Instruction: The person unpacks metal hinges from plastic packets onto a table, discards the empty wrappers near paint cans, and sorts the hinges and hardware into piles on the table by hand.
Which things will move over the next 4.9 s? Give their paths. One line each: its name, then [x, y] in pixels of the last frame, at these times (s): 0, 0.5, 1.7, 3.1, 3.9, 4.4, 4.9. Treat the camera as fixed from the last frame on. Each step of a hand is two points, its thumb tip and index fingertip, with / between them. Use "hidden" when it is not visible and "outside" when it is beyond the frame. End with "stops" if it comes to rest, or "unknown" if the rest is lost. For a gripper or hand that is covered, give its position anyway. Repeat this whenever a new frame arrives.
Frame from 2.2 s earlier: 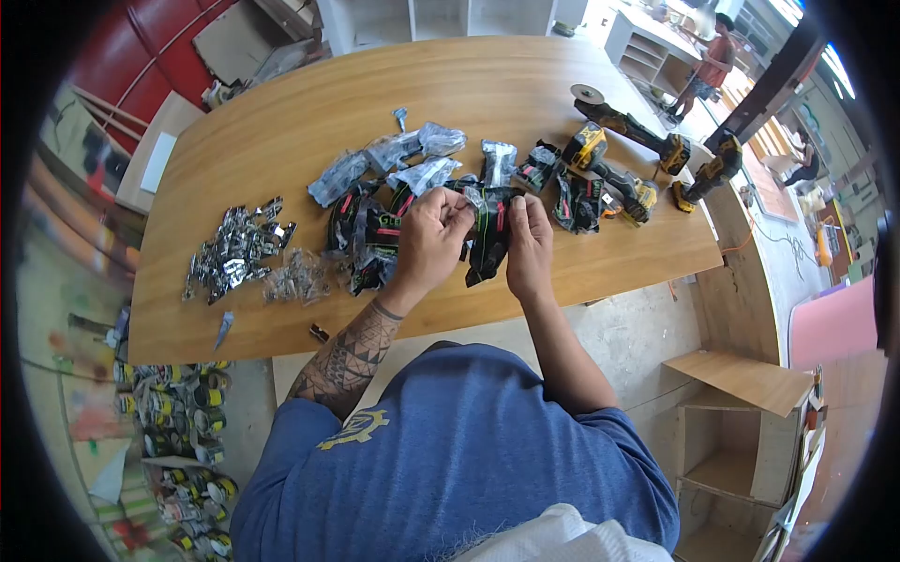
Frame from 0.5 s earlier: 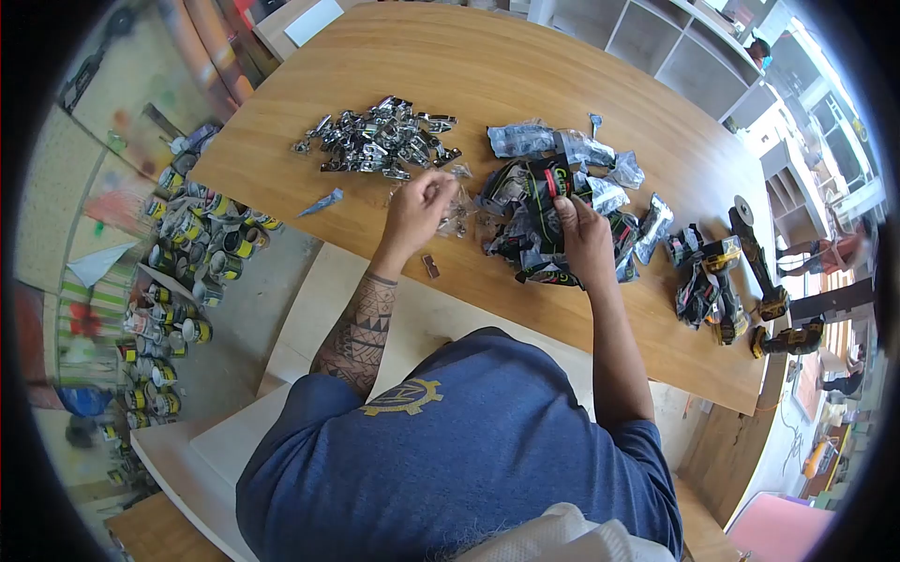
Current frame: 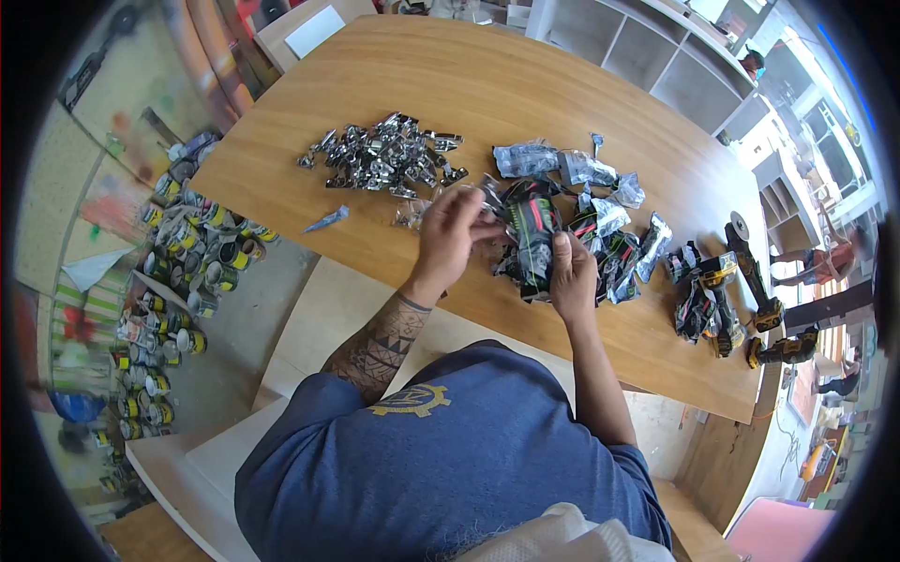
black and clear plastic hinge packet: [532, 232] [596, 229] [615, 257] [615, 257] hidden hidden hidden
black and clear plastic hinge packet: [652, 244] [652, 244] [655, 243] [651, 314] [627, 298] [631, 298] [648, 306]
silver metal hinge: [488, 200] [407, 153] [360, 151] hidden hidden hidden hidden
left hand: [487, 197]/[492, 207] [390, 147]/[400, 150] [369, 157]/[366, 151] [650, 323]/[643, 303] [646, 276]/[635, 271] [647, 278]/[632, 273] [636, 207]/[628, 212]
right hand: [556, 232]/[548, 252] [600, 244]/[597, 254] [635, 273]/[654, 242] [686, 295]/[683, 290] [656, 276]/[652, 278] [656, 281]/[659, 283] [691, 289]/[686, 291]

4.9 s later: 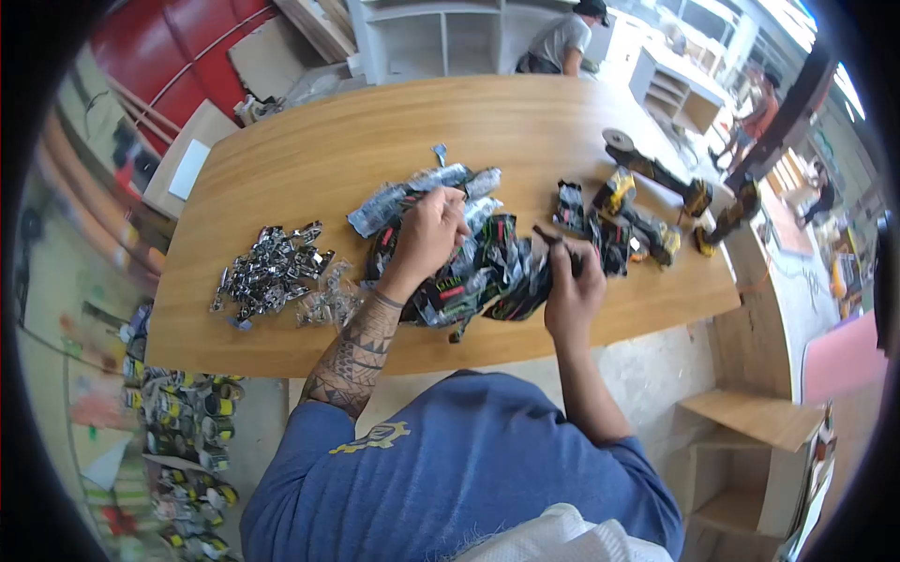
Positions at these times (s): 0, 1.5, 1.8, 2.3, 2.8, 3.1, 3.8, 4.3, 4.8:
black and clear plastic hinge packet: [527, 281] [538, 269] [481, 247] [404, 242] [310, 259] [316, 242] [491, 231] [543, 236] [543, 236]
silver metal hinge: hidden hidden [460, 219] [295, 239] [248, 278] [250, 276] hidden hidden hidden
left hand: [460, 202]/[459, 210] [539, 265]/[538, 249] [470, 233]/[454, 240] [274, 242]/[282, 248] [237, 276]/[243, 281] [239, 277]/[244, 282] [352, 267]/[333, 247] [425, 245]/[410, 231] [417, 254]/[406, 235]
right hand: [553, 242]/[552, 246] [549, 235]/[547, 237] [500, 215]/[489, 212] [424, 209]/[410, 228] [327, 260]/[331, 228] [336, 256]/[349, 235] [497, 204]/[505, 211] [606, 224]/[623, 216] [573, 209]/[578, 202]

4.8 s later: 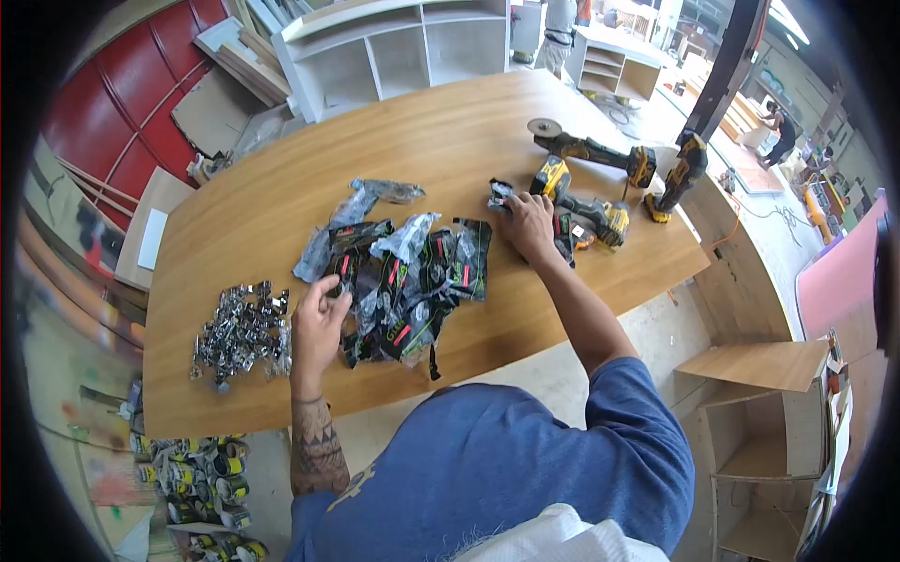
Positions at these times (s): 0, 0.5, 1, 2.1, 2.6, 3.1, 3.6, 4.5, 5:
black and clear plastic hinge packet: [502, 198] [463, 232] [429, 278] [430, 291] [452, 283] [444, 290] [498, 261] [395, 284] [324, 288]
small clear bag of screws: hidden hidden hidden hidden hidden hidden hidden [386, 250] [284, 306]
left hand: [347, 295]/[335, 280] [353, 289]/[355, 283] [413, 263]/[408, 253] [415, 254]/[404, 257] [399, 246]/[412, 245] [448, 263]/[446, 266] [487, 322]/[480, 318] [392, 262]/[381, 262] [280, 314]/[281, 316]
right hand: [505, 212]/[509, 203] [475, 186]/[478, 188] [441, 246]/[441, 250] [436, 273]/[429, 263] [476, 256]/[478, 255] [473, 261]/[473, 267] [523, 217]/[512, 222] [396, 232]/[401, 237] [325, 238]/[334, 239]

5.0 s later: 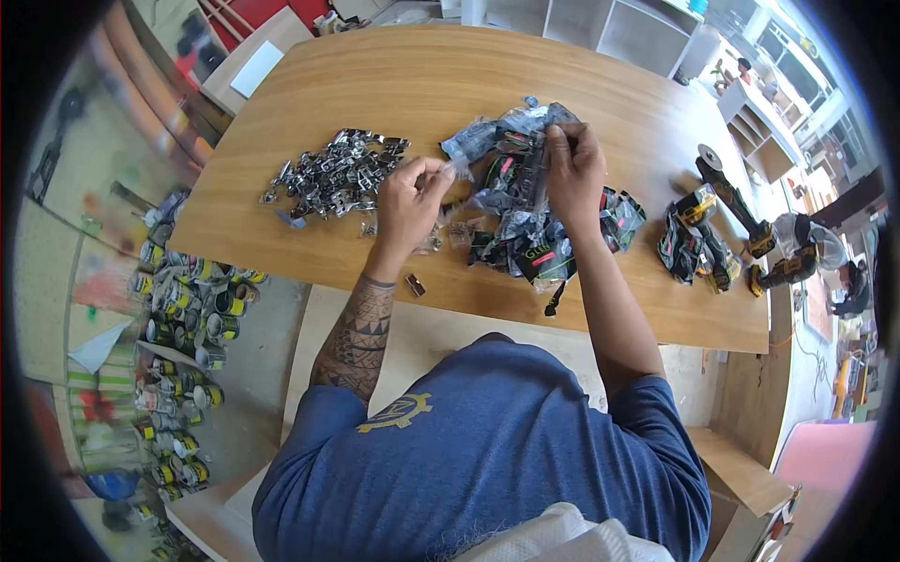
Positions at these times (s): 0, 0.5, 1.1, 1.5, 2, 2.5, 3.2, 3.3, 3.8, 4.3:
black and clear plastic hinge packet: [532, 174] [464, 216] [516, 144] [602, 182] stops
black and clear plastic hinge packet: [676, 253] [676, 253] [676, 253] [676, 253] [681, 231] [668, 231] [668, 272] [668, 267] [653, 256] [652, 256]
silver metal hinge: hidden [454, 175] [445, 155] [293, 168] [294, 174] hidden hidden hidden hidden hidden
left hand: [449, 173]/[444, 177] [462, 183]/[455, 188] [411, 151]/[414, 154] [287, 171]/[285, 171] [298, 170]/[286, 176] [581, 203]/[580, 175] [646, 235]/[645, 213] [640, 220]/[639, 205] [646, 230]/[638, 222] [641, 223]/[628, 217]
right hand: [550, 130]/[553, 137] [465, 167]/[471, 166] [542, 145]/[541, 158] [646, 166]/[653, 175] [656, 242]/[678, 240] [668, 247]/[665, 243] [661, 244]/[653, 249] [663, 240]/[655, 243] [643, 235]/[643, 237] [646, 240]/[652, 237]

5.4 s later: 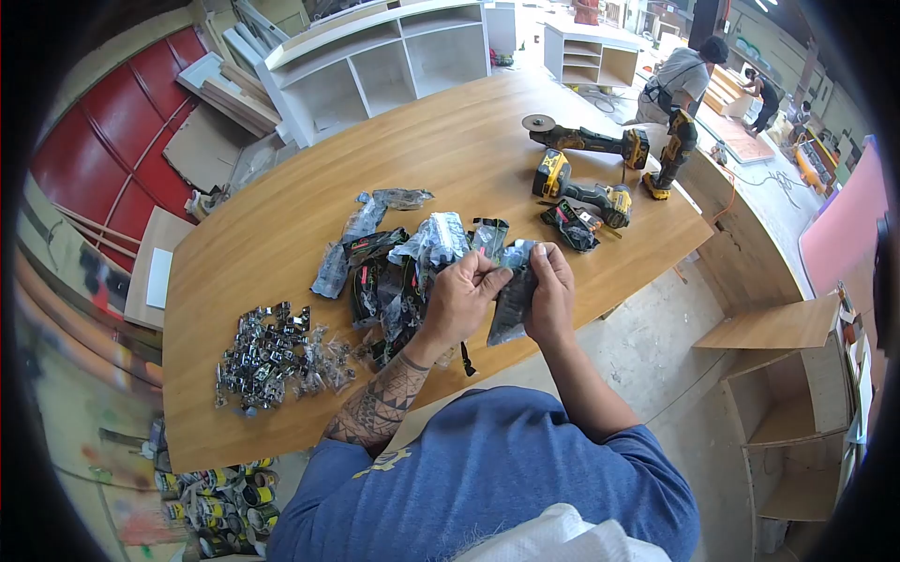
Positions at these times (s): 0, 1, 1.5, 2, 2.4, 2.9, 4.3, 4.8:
black and clear plastic hinge packet: [512, 292] [507, 269] [477, 265] [406, 279] [432, 242] [429, 201] stops
black and clear plastic hinge packet: [571, 226] [571, 226] [571, 226] [571, 226] [571, 226] [562, 223] [472, 315] [481, 309]
silver metal hinge: hidden hidden [453, 258] [294, 301] [228, 377] [230, 372] hidden hidden
left hand: [506, 273]/[496, 276] [467, 236]/[451, 231] [450, 259]/[443, 265] [273, 313]/[273, 310] [219, 378]/[223, 376] [228, 365]/[232, 364] [454, 291]/[451, 279] [458, 294]/[452, 291]
right hand: [537, 246]/[528, 257] [541, 239]/[506, 259] [494, 243]/[482, 259] [391, 290]/[408, 270] [415, 251]/[433, 228] [524, 208]/[549, 197] [474, 291]/[473, 288] [479, 286]/[479, 283]

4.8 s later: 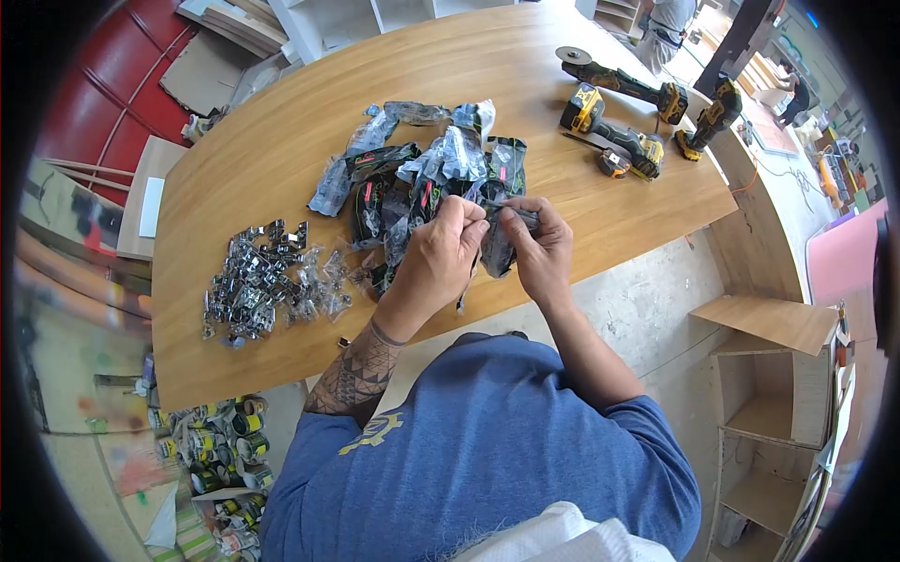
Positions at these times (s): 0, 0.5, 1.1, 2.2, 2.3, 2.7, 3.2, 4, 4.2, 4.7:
black and clear plastic hinge packet: [499, 239] [502, 222] [474, 237] [422, 178] [425, 178] [425, 186] [440, 225] [400, 218] [391, 219] [373, 224]
silver metal hinge: hidden hidden hidden hidden hidden hidden [404, 205] [349, 233] [348, 245] [337, 247]
left hand: [481, 219]/[474, 216] [488, 210]/[478, 210] [466, 213]/[462, 207] [383, 183]/[384, 189] [382, 181]/[383, 185] [321, 166]/[328, 167] [425, 209]/[406, 188] [364, 238]/[346, 229] [359, 249]/[342, 240] [342, 252]/[331, 244]
right hand: [504, 213]/[504, 210] [507, 219]/[509, 211] [485, 199]/[484, 199] [406, 206]/[426, 189] [406, 209]/[423, 194] [447, 187]/[431, 202] [426, 182]/[402, 191] [386, 200]/[398, 217] [383, 205]/[396, 213] [356, 203]/[357, 217]

